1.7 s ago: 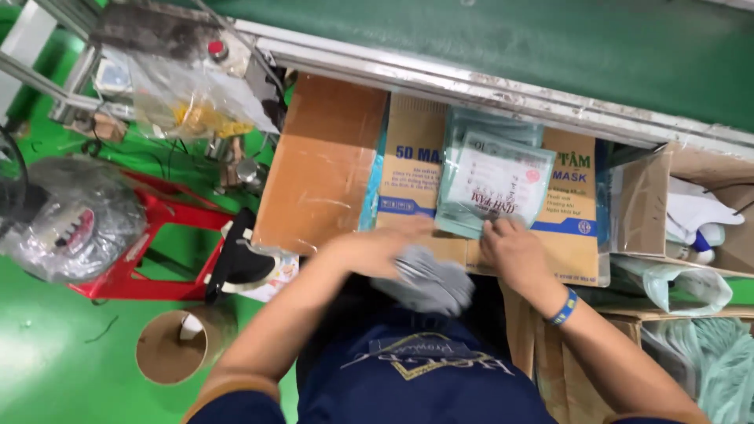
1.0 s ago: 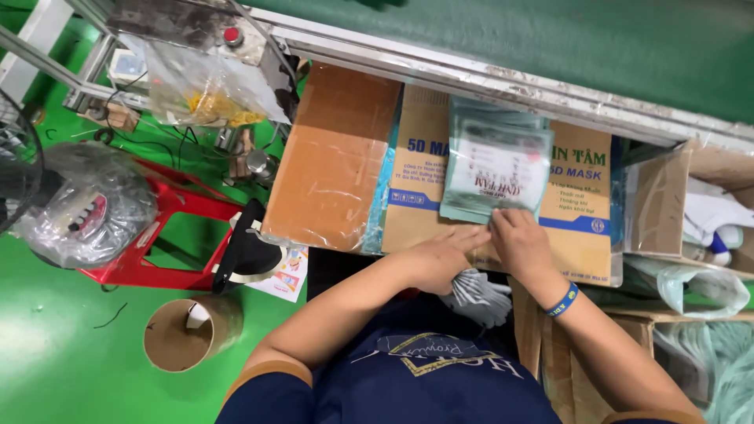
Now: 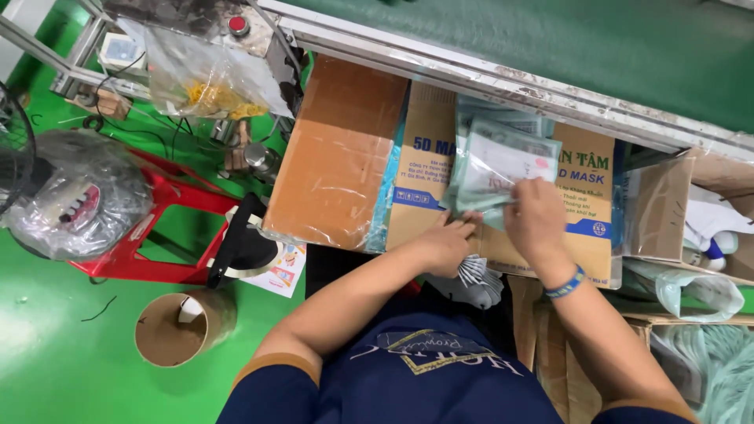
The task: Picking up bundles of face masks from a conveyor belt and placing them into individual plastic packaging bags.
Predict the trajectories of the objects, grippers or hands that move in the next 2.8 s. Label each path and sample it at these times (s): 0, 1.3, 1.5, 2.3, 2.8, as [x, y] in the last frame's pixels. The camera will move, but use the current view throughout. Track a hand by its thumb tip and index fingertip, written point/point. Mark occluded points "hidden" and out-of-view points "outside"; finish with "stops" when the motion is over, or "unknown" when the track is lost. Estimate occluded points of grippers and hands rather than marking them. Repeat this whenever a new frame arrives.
bundle of grey face masks: [469, 283] [462, 296] [477, 296] [466, 293] [460, 277]
teal printed plastic pouch: [507, 167] [457, 289] [480, 285] [467, 283] [461, 264]
left hand: [450, 270]/[460, 256] [468, 292]/[481, 286] [462, 280]/[460, 268] [436, 268]/[422, 261] [438, 255]/[427, 246]
right hand: [508, 199]/[514, 196] [453, 289]/[453, 252] [474, 275]/[475, 264] [502, 258]/[494, 253] [476, 260]/[469, 251]

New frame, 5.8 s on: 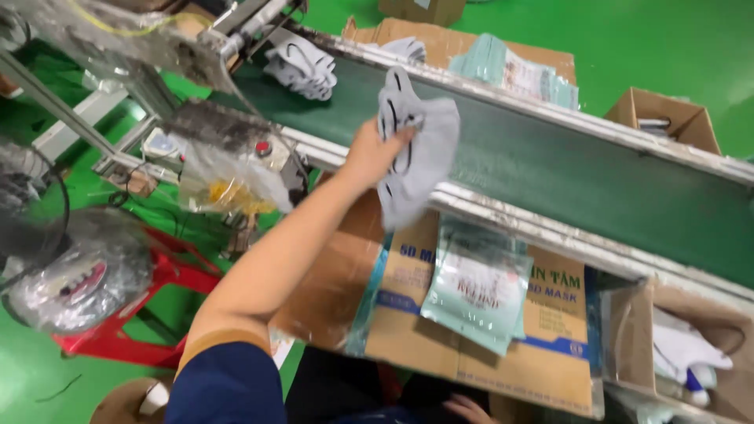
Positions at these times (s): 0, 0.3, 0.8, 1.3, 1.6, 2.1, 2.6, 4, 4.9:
bundle of grey face masks: [415, 147] [424, 303] [378, 311] [357, 328] [370, 307] [361, 367] [440, 396] [489, 390] [448, 415]
teal printed plastic pouch: [477, 289] [477, 289] [477, 289] [477, 289] [477, 289] [477, 289] [483, 280] [477, 388] [448, 404]
left hand: [412, 136]/[409, 124] [431, 273]/[408, 226] [380, 320]/[385, 258] [367, 322]/[363, 275] [373, 308]/[375, 269] [351, 357]/[379, 334] [423, 372]/[440, 366] [443, 410]/[449, 409] [422, 384]/[422, 376]
right hand: outside/[461, 416] [396, 353]/[448, 287] [388, 317]/[405, 268] [373, 337]/[387, 281] [379, 327]/[382, 296] [454, 328]/[456, 319] [472, 323]/[472, 314] [449, 362]/[466, 333] [493, 387]/[479, 369]

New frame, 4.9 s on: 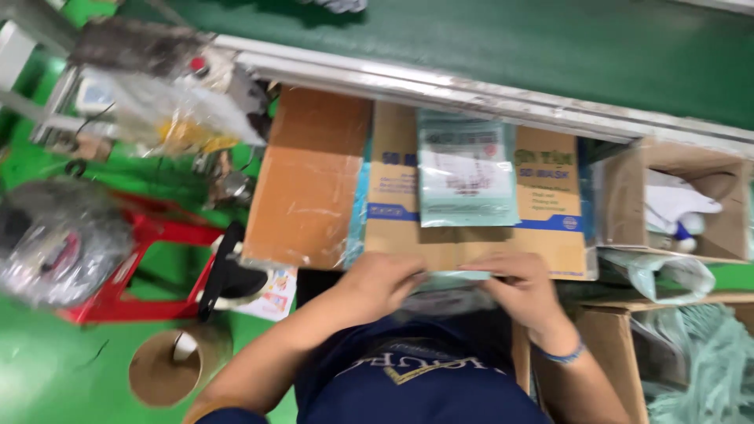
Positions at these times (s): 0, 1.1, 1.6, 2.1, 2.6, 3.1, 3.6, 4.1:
bundle of grey face masks: [339, 5] outside [414, 92] [369, 224] [346, 216] [354, 245] [380, 233] [394, 286]
teal printed plastic pouch: [467, 172] [467, 172] [467, 172] [467, 172] [467, 172] [467, 172] [467, 172] [431, 181]
stack of teal plastic pouches: [467, 167] [467, 167] [467, 167] [467, 167] [467, 167] [467, 167] [467, 167] [439, 175]
left hand: [420, 284]/[419, 277] [329, 20]/outside [395, 101]/[379, 86] [371, 254]/[369, 209] [351, 236]/[342, 206] [361, 249]/[341, 197] [361, 292]/[362, 209] [378, 283]/[390, 231]
right hand: [490, 275]/[474, 260] [572, 255]/[560, 261] [416, 206]/[436, 146] [389, 232]/[387, 214] [373, 242]/[384, 196] [368, 253]/[368, 218] [391, 256]/[393, 234] [435, 241]/[450, 198]

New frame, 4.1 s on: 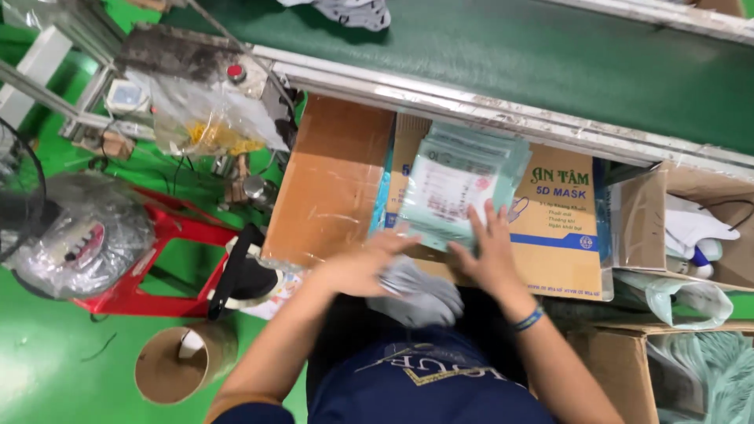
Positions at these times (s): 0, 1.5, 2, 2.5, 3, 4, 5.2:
bundle of grey face masks: [417, 294] [426, 303] [396, 249] [450, 228] [466, 247] [458, 314] hidden
bundle of grey face masks: [351, 12] [351, 12] [351, 12] [351, 12] [351, 12] [351, 12] [335, 35]
teal printed plastic pouch: [455, 192] [425, 198] [468, 236] [461, 230] [454, 253] [472, 307] hidden
stack of teal plastic pouches: [464, 186] [449, 184] stops
left hand: [397, 291]/[410, 239] [408, 292]/[406, 287] [396, 258]/[403, 246] [434, 261]/[440, 246] [438, 276]/[451, 259] [441, 283]/[434, 277] [362, 41]/[360, 31]
right hand: [454, 251]/[470, 209] [426, 235]/[413, 219] [435, 244]/[423, 229] [439, 261]/[441, 224] [437, 298]/[436, 279] [495, 281]/[488, 274] unknown

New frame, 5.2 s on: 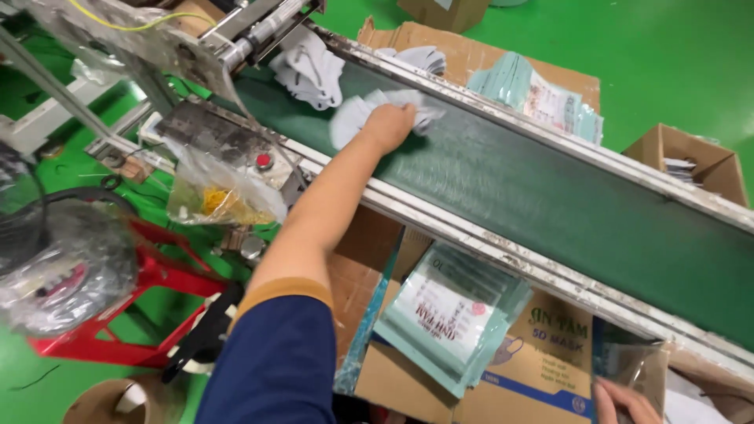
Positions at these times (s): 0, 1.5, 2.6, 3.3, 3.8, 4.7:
bundle of grey face masks: [379, 118] [358, 351] [401, 403] [372, 376] [432, 367] outside
teal printed plastic pouch: [448, 316] [448, 316] [451, 294] [462, 367] [429, 372] outside
left hand: [402, 123]/[403, 114] [367, 355]/[367, 304] [391, 387]/[405, 357] [383, 352]/[395, 336] [412, 353]/[422, 340] [408, 406]/[415, 371]

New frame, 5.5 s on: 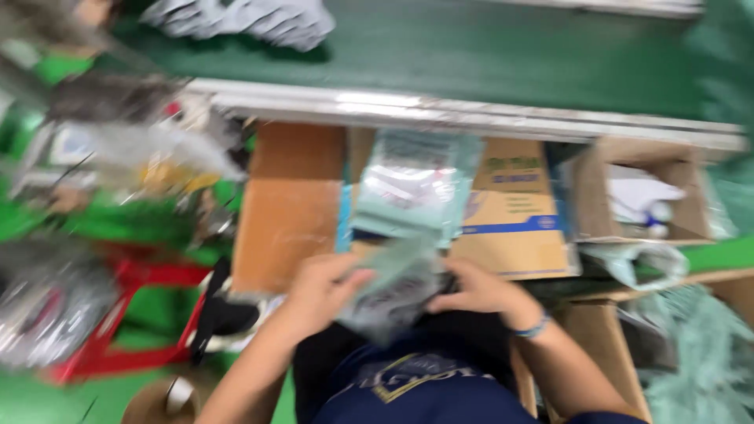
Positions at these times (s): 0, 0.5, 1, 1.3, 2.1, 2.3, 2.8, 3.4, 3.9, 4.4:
bundle of grey face masks: [280, 21] [280, 21] [260, 18] outside [371, 279] [361, 255] [395, 257] [396, 286] [403, 293] [403, 295]
teal printed plastic pouch: [410, 183] [410, 183] [410, 183] [410, 183] [410, 183] [410, 183] [410, 183] [404, 185] [396, 187] [394, 188]
left hand: [374, 282]/[364, 277] [352, 232]/[350, 225] [286, 56]/[275, 16] [305, 25]/[302, 26] [375, 288]/[375, 229] [369, 284]/[355, 228] [369, 319]/[354, 243] [388, 288]/[396, 249] [400, 287]/[410, 267] [399, 288]/[412, 266]
right hand: [440, 301]/[430, 266] [664, 184]/[646, 176] [566, 242]/[557, 239] [502, 213]/[499, 207] [388, 275]/[389, 241] [377, 287]/[380, 240] [392, 287]/[389, 260] [413, 235]/[415, 227] [407, 215]/[410, 207] [407, 224]/[399, 210]

